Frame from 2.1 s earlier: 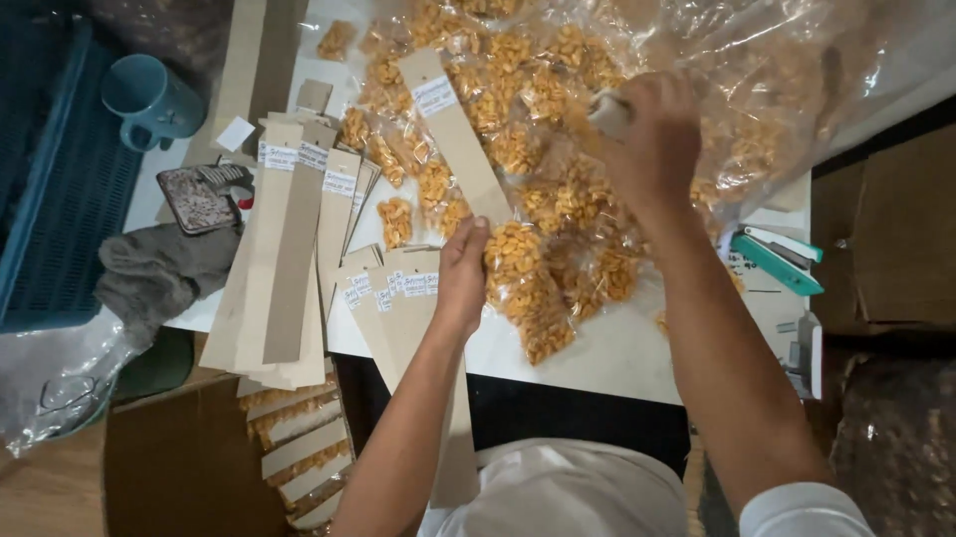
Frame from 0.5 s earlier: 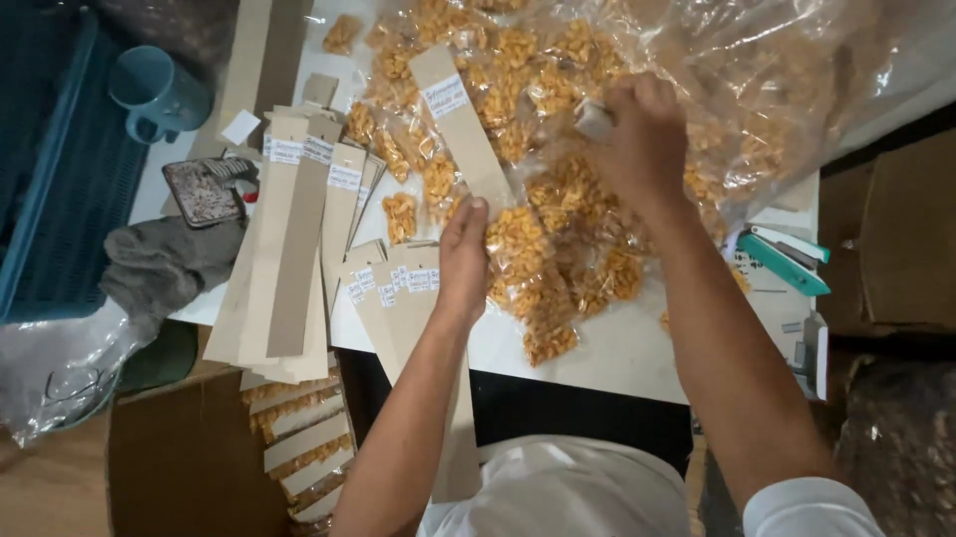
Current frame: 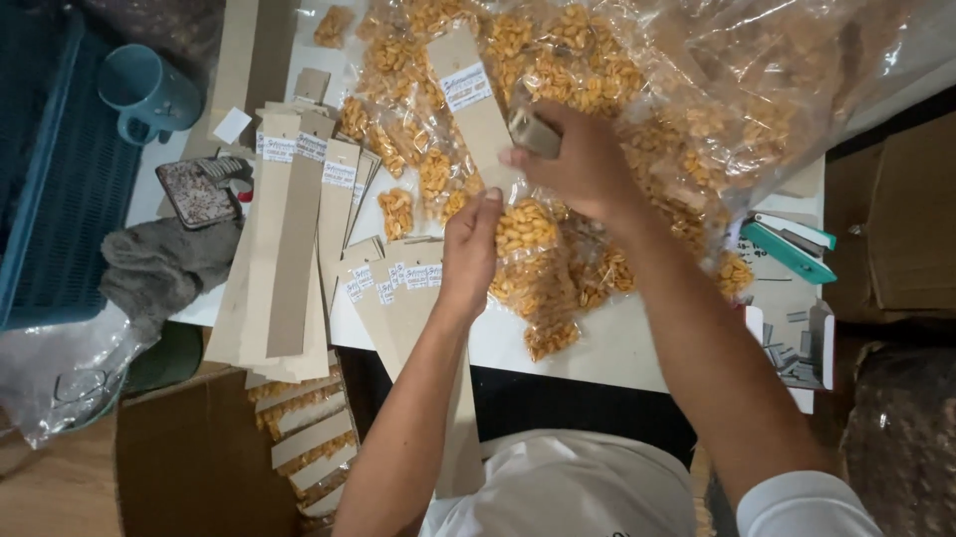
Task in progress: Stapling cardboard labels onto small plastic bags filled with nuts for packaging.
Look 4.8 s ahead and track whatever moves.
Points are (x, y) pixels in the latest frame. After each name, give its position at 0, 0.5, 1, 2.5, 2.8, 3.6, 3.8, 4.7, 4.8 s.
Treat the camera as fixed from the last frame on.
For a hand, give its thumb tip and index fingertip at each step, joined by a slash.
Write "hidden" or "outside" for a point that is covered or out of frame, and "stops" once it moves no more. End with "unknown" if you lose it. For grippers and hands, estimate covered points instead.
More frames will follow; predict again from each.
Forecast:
beige stapler: (533, 133) (513, 132) (525, 106) (479, 249) (503, 211) (561, 230) (571, 234) (666, 346) (653, 366)
labelled cardboard strip with nut bags: (500, 172) (502, 195) (478, 190) (459, 198) (458, 207) (462, 269) (122, 529) hidden hidden
labelled cardboard strip: (448, 373) (448, 373) (448, 373) (448, 373) (448, 373) (448, 373) (448, 373) (448, 373) (423, 358)
small bag of nuts: hidden hidden (552, 136) (453, 218) (460, 206) (472, 291) (127, 532) hidden hidden
left hand: (496, 195)/(503, 203) (491, 204)/(494, 204) (452, 189)/(454, 178) (437, 176)/(460, 173) (438, 180)/(454, 203) (424, 285)/(443, 251) outside/(57, 536) (448, 451)/(397, 408) (451, 446)/(405, 410)
right hand: (505, 157)/(521, 139) (501, 79)/(485, 121) (508, 146)/(557, 155) (453, 214)/(460, 208) (470, 187)/(481, 184) (590, 173)/(584, 192) (559, 202)/(557, 210) (627, 330)/(634, 334) (616, 356)/(620, 353)

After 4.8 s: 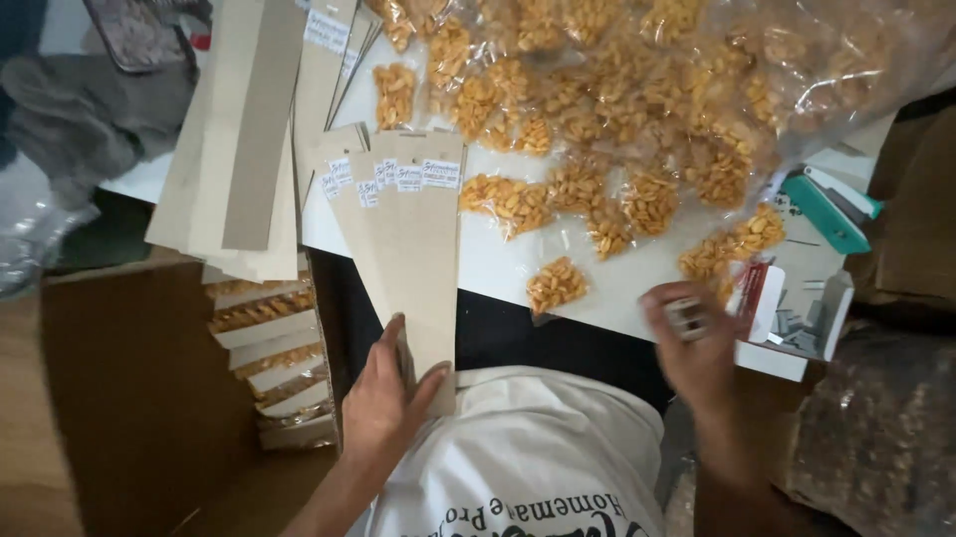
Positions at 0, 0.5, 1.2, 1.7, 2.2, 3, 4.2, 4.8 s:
beige stapler: (687, 319) (541, 183) (621, 134) (573, 111) (604, 67) (581, 90) (575, 107) (556, 313)
labelled cardboard strip: (426, 272) (420, 258) (384, 54) (471, 25) (463, 8) (497, 10) (529, 44) (458, 54)
small bag of nuts: (497, 198) (497, 198) (588, 184) (507, 204) (496, 190) (498, 211) (520, 216) (492, 224)
left hand: (444, 370)/(397, 324) (412, 361)/(400, 384) (410, 195)/(423, 186) (490, 154)/(507, 126) (472, 141)/(492, 128) (490, 195)/(471, 147) (528, 207)/(533, 194) (464, 185)/(460, 176)
right hand: (647, 302)/(651, 300) (538, 203)/(550, 172) (584, 176)/(601, 143) (521, 152)/(538, 124) (536, 101)/(553, 68) (557, 68)/(535, 103) (592, 62)/(549, 105) (559, 277)/(566, 281)

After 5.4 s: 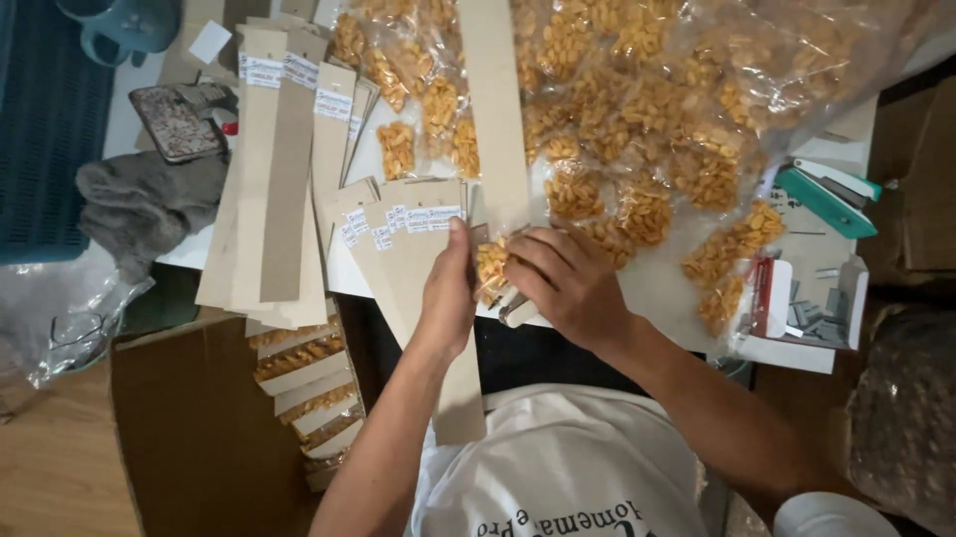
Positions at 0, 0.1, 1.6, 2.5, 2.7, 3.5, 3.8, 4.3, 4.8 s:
beige stapler: (518, 309) (520, 306) (554, 157) (557, 185) (525, 261) (531, 119) (571, 114) (551, 144) (533, 110)
labelled cardboard strip: (496, 112) (503, 112) (499, 81) (446, 108) (469, 88) (480, 100) (417, 97) (475, 90) (476, 107)
small bag of nuts: hidden hidden (526, 253) (516, 270) (510, 272) (519, 267) (511, 261) (517, 265) (521, 270)
small bag of nuts: (493, 261) (497, 272) (526, 225) (509, 247) hidden hidden hidden hidden hidden
small bag of nuts: hidden hidden hidden hidden (484, 206) (509, 232) (487, 207) hidden hidden
left hand: (461, 210)/(485, 232) (491, 227)/(506, 234) (504, 191)/(527, 197) (470, 191)/(472, 187) (455, 178)/(475, 188) (490, 216)/(514, 219) (454, 200)/(467, 198) (476, 164)/(485, 164) (483, 199)/(497, 225)
right hand: (504, 267)/(506, 265) (503, 269)/(505, 266) (523, 183)/(544, 146) (548, 172)/(554, 152) (506, 228)/(511, 224) (516, 79)/(480, 119) (577, 120)/(585, 97) (514, 161)/(532, 141) (502, 45)/(479, 89)

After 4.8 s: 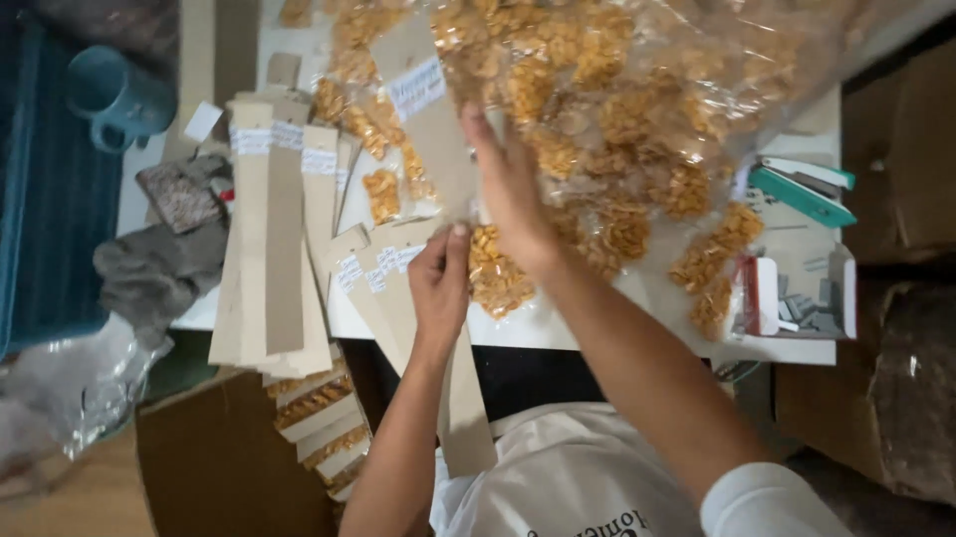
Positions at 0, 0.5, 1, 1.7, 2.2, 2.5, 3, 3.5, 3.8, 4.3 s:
beige stapler: (490, 149) (547, 193) (576, 152) (512, 144) (556, 194) (588, 176) (594, 161) (571, 186) (580, 148) (524, 124)
labelled cardboard strip: (444, 149) (415, 176) (414, 176) (458, 156) (457, 170) (444, 173) (447, 172) (438, 177) (445, 176) (478, 171)
small bag of nuts: (505, 295) (516, 302) (520, 309) (516, 315) (532, 320) (534, 320) (533, 320) (525, 322) stops
left hand: (461, 232)/(478, 255) (443, 228)/(450, 221) (437, 228)/(439, 217) (466, 211)/(481, 217) (466, 227)/(482, 230) (446, 221)/(445, 209) (449, 217)/(454, 207) (444, 211)/(456, 201) (450, 210)/(460, 203) (477, 196)/(494, 199)
right hand: (448, 100)/(441, 135) (534, 221)/(553, 177) (583, 205)/(575, 172) (476, 157)/(488, 155) (555, 199)/(575, 161) (594, 197)/(594, 157) (575, 182)/(590, 145) (569, 205)/(572, 167) (576, 184)/(576, 159) (483, 140)/(500, 124)

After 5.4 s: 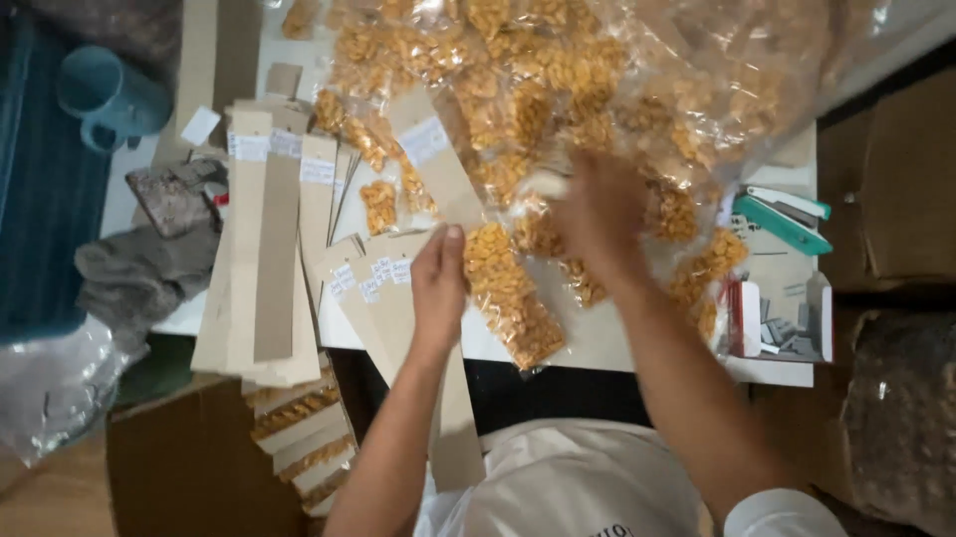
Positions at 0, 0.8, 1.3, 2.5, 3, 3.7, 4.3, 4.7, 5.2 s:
beige stapler: (547, 185) (504, 126) (531, 177) (509, 129) (519, 121) (522, 118) (523, 162) (542, 142) (665, 127)
labelled cardboard strip: (460, 206) (473, 214) (512, 225) (456, 226) (478, 222) (476, 216) (492, 213) (520, 213) (476, 211)
small bag of nuts: (533, 345) (534, 347) (546, 344) (558, 339) (553, 344) (534, 346) (526, 340) (539, 331) (531, 342)
left hand: (452, 232)/(463, 242) (466, 220)/(465, 258) (499, 241)/(498, 231) (449, 243)/(462, 246) (461, 234)/(473, 241) (470, 236)/(485, 270) (474, 209)/(496, 213) (511, 229)/(528, 216) (456, 196)/(467, 179)
right hand: (530, 185)/(558, 154) (492, 111)/(474, 151) (533, 142)/(515, 126) (795, 289)/(795, 282) (679, 205)/(684, 193) (522, 191)/(526, 168) (487, 142)/(499, 141) (527, 101)/(514, 143) (669, 152)/(674, 108)

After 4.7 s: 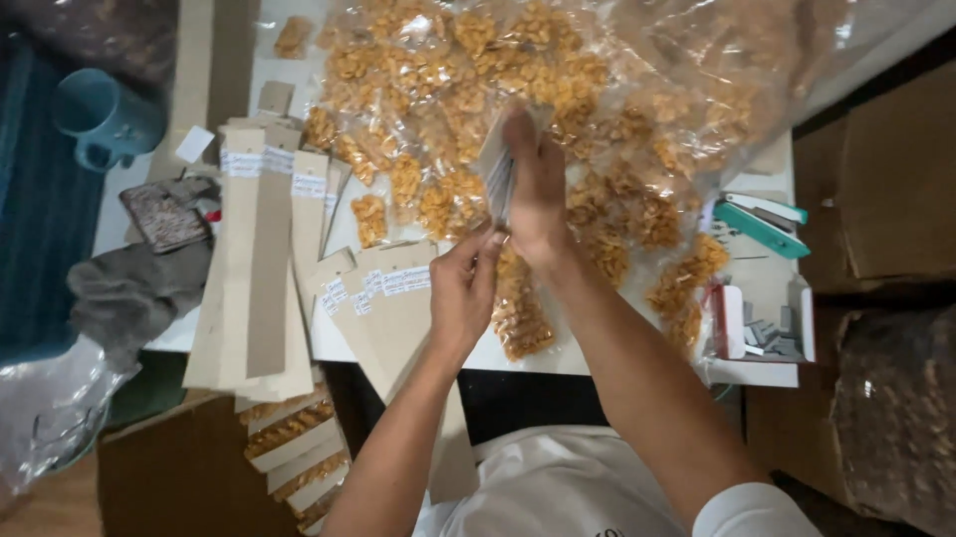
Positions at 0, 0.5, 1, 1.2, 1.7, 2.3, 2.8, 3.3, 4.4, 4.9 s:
beige stapler: (523, 157) (642, 142) (500, 166) (497, 124) (618, 175) (705, 212) (518, 258) outside (517, 142) (509, 254)
labelled cardboard strip: (505, 224) (464, 223) (470, 225) (473, 233) (287, 383) (341, 362) hidden hidden hidden hidden
small bag of nuts: (526, 337) (519, 349) (516, 352) (510, 354) hidden hidden hidden hidden hidden hidden
small bag of nuts: hidden hidden (472, 223) (474, 240) (318, 442) hidden hidden hidden hidden hidden
left hand: (496, 240)/(513, 227) (444, 209)/(455, 193) (440, 205)/(451, 194) (447, 211)/(443, 259) (248, 428)/(293, 402) (320, 371)/(339, 362) (320, 481)/(325, 467) (477, 305)/(440, 260) (460, 347)/(423, 308) (439, 457)/(420, 463)
right hand: (507, 119)/(497, 158) (647, 165)/(650, 124) (465, 185)/(493, 191) (462, 114)/(465, 143) (500, 187)/(499, 180) (679, 200)/(697, 205) (492, 253)/(496, 250) (363, 2)/outside (508, 152)/(495, 115) (486, 268)/(508, 253)

